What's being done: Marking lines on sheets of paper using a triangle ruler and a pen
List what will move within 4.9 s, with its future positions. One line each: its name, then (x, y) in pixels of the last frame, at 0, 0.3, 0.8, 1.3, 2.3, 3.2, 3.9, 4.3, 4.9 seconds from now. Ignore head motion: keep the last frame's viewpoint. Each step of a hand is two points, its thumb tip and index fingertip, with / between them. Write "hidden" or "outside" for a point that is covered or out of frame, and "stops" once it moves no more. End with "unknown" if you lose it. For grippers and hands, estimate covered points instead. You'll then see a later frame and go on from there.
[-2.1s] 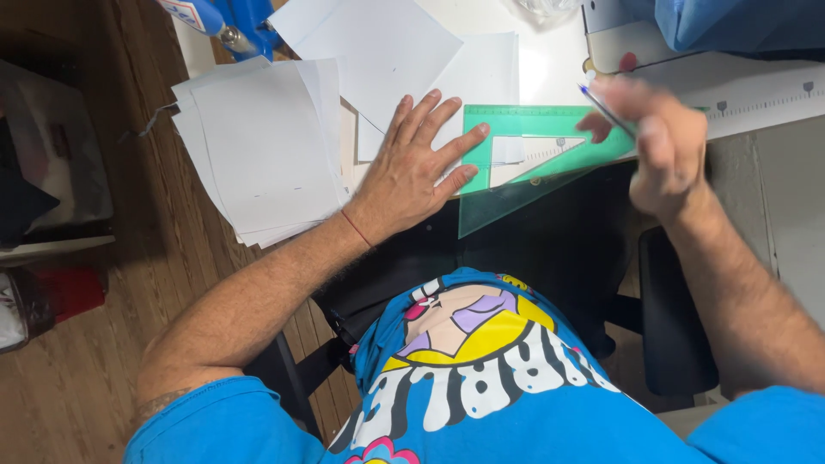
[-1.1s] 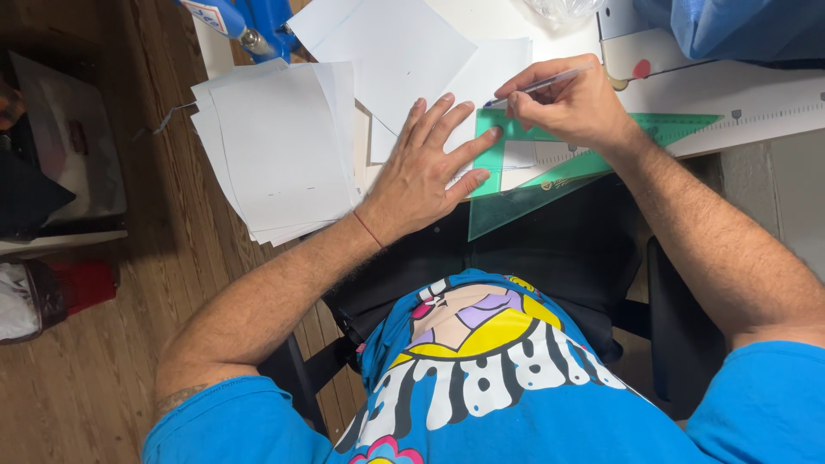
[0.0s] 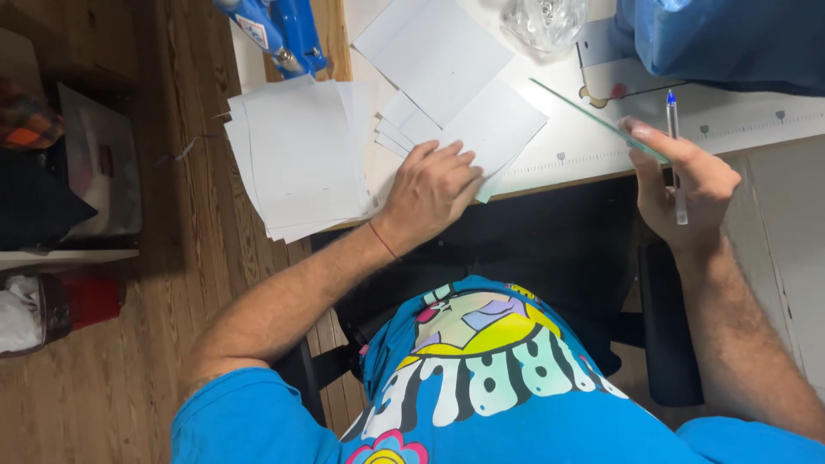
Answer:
green triangle ruler: (603, 122) (669, 90) (610, 125) (547, 158) (543, 159) (542, 160) (542, 160) (555, 162) (609, 132)
clear ballpoint pen with blue tip: (675, 157) (708, 147) (685, 152) (586, 182) (583, 182) (528, 111) (533, 107) (586, 173) (681, 158)
white paper sheet: (487, 135) (465, 55) (436, 31) (436, 50) (436, 50) (436, 50) (436, 50) (436, 50) hidden
white paper sheet: hidden (481, 143) (481, 143) (458, 125) (462, 119) (457, 117) (457, 120) (456, 125) (464, 83)
left hand: (481, 180)/(474, 180) (431, 79)/(435, 71) (456, 78)/(467, 55) (454, 168)/(456, 143) (483, 181)/(499, 146) (481, 181)/(498, 147) (481, 180)/(498, 146) (465, 197)/(466, 153) (457, 140)/(461, 133)
right hand: (634, 144)/(642, 126) (668, 126)/(668, 114) (663, 132)/(648, 124) (562, 171)/(549, 165) (555, 200)/(548, 174) (507, 114)/(497, 111) (512, 105)/(502, 103) (582, 180)/(560, 161) (656, 143)/(639, 132)

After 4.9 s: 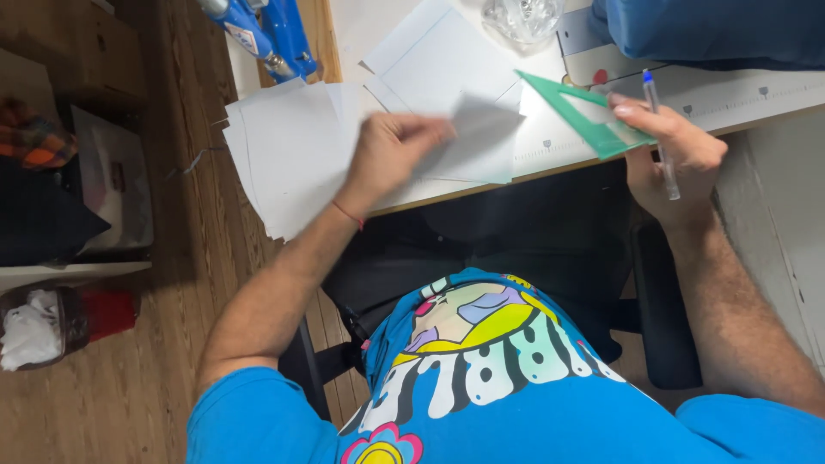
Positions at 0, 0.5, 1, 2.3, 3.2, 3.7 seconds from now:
green triangle ruler: (590, 113) (615, 105) (541, 153) stops
clear ballpoint pen with blue tip: (661, 134) (679, 127) (583, 169) (570, 173) (574, 174) (621, 117)
white paper sheet: (445, 71) (430, 37) (417, 47) (406, 48) stops
white paper sheet: (470, 155) (470, 155) (470, 155) (443, 95) (453, 104) (458, 105)
left hand: (446, 130)/(450, 123) (432, 92)/(436, 76) (454, 131)/(443, 86) (476, 157)/(470, 105) (491, 154)/(472, 110) (494, 154)/(474, 110)
right hand: (637, 121)/(619, 111) (654, 113)/(640, 100) (561, 161)/(547, 155) (545, 172)/(536, 157) (554, 178)/(540, 158) (626, 111)/(582, 87)

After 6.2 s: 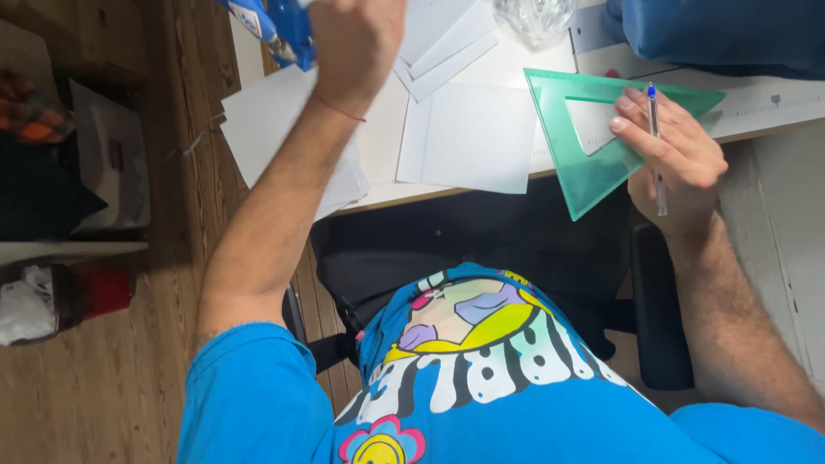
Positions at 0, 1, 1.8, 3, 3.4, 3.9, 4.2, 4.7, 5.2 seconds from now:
green triangle ruler: (603, 126) (538, 152) (542, 150) (538, 149) (537, 153) (558, 155) (591, 139) (570, 148) (503, 159)
clear ballpoint pen with blue tip: (657, 148) (559, 177) (569, 177) (519, 107) (568, 135) (597, 171) (640, 159) (609, 172) (534, 182)
white paper sheet: hidden (388, 26) (388, 26) (388, 26) (388, 26) (392, 7) outside hidden hidden
white paper sheet: (474, 137) (452, 117) (450, 118) (450, 123) (452, 123) (447, 110) (437, 107) (481, 102) (474, 97)
left hand: outside/(389, 2) (482, 158)/(484, 110) (488, 162)/(475, 102) (489, 164)/(474, 101) (485, 164)/(475, 105) (429, 57)/(442, 26) (469, 129)/(431, 104) (444, 129)/(456, 91) (452, 157)/(446, 96)
right hand: (638, 123)/(613, 122) (538, 182)/(527, 164) (541, 202)/(536, 162) (499, 111)/(487, 113) (544, 130)/(528, 119) (593, 158)/(559, 149) (632, 149)/(602, 138) (577, 152)/(568, 151) (511, 177)/(499, 166)

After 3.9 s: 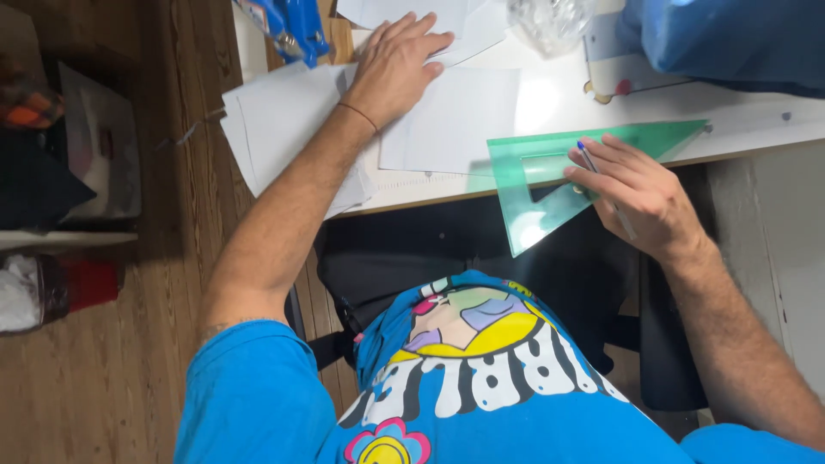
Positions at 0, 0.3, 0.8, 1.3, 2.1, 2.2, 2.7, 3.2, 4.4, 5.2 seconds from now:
green triangle ruler: (567, 171) (602, 157) (579, 165) (512, 174) (500, 175) stops
clear ballpoint pen with blue tip: (606, 189) (650, 180) (618, 190) (543, 199) (523, 203) (523, 204) (520, 204) (520, 203) (525, 209) (515, 137)
white paper sheet: (454, 120) (444, 117) (488, 114) (483, 109) (487, 122) stops
left hand: (437, 66)/(451, 35) (476, 141)/(438, 114) (451, 140)/(464, 102) (460, 170)/(454, 107) (450, 188)/(453, 117) stops
right hand: (602, 176)/(569, 167) (642, 169)/(612, 157) (586, 169)/(578, 168) (520, 192)/(508, 181) (515, 203)/(493, 188) (513, 205)/(492, 189) (512, 205)/(491, 192) (511, 207)/(491, 192) (501, 227)/(493, 190) (496, 138)/(485, 141)

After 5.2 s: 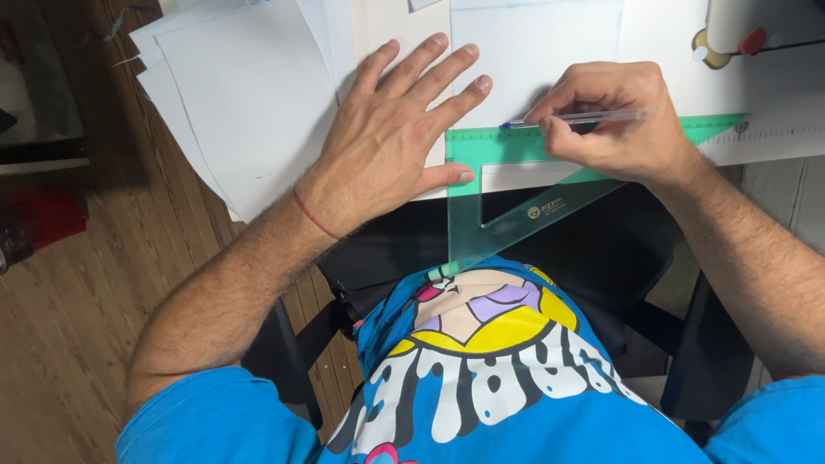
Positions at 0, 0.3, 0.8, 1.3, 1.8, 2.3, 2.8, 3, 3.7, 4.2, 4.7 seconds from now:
green triangle ruler: (545, 174) (546, 175) (549, 176) (551, 175) (551, 177) (644, 151) (725, 59) (684, 80) (709, 86) (635, 169) (525, 204)
clear ballpoint pen with blue tip: (577, 119) (572, 123) (662, 111) (648, 125) (673, 115) (759, 177) (782, 174) (799, 166) (814, 170) (767, 211) (613, 231)
white paper sheet: hidden hidden hidden hidden hidden hidden outside outside outside (514, 85) (501, 93)
white paper sheet: (534, 71) (534, 72) (534, 78) (533, 75) (531, 76) (526, 80) (205, 111) (206, 112) (237, 99) stops
left hand: (470, 178)/(489, 80) (471, 177)/(489, 79) (473, 179)/(493, 80) (473, 179)/(493, 79) (475, 179)/(493, 78) (494, 183)/(500, 100) (106, 244)/(101, 221) (173, 235)/(199, 197) outside (453, 176)/(455, 170) (468, 163)/(472, 87)
right hand: (549, 117)/(532, 120) (545, 118)/(531, 121) (621, 103)/(607, 105) (612, 118)/(595, 121) (634, 107)/(613, 96) (731, 163)/(730, 138) (759, 124)/(758, 93) (757, 136)/(776, 120) (781, 129)/(797, 123) (724, 175)/(725, 173) (589, 218)/(574, 211)

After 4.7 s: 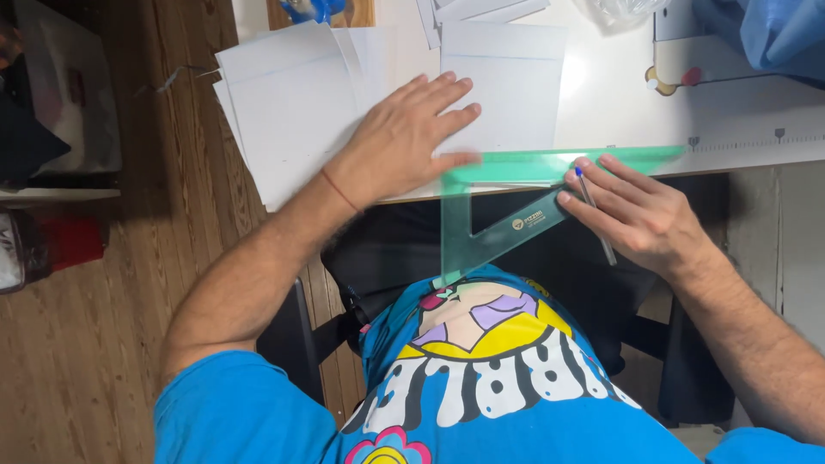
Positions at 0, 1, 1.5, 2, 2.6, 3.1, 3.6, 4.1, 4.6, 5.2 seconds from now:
clear ballpoint pen with blue tip: (596, 215) (594, 200) (589, 203) (589, 204) (589, 205) (602, 196) (587, 128) (587, 137) (614, 110) (533, 136)
left hand: (475, 162)/(478, 106) (459, 198)/(472, 115) (458, 193)/(472, 117) stops
right hand: (575, 208)/(562, 198) (582, 191)/(558, 183) (578, 195)/(553, 187) (575, 196)/(553, 188) (574, 195)/(553, 188) (571, 217)/(569, 179) (557, 136)/(547, 132) (564, 136)/(550, 138) (568, 117)/(564, 115) (507, 144)/(498, 142)

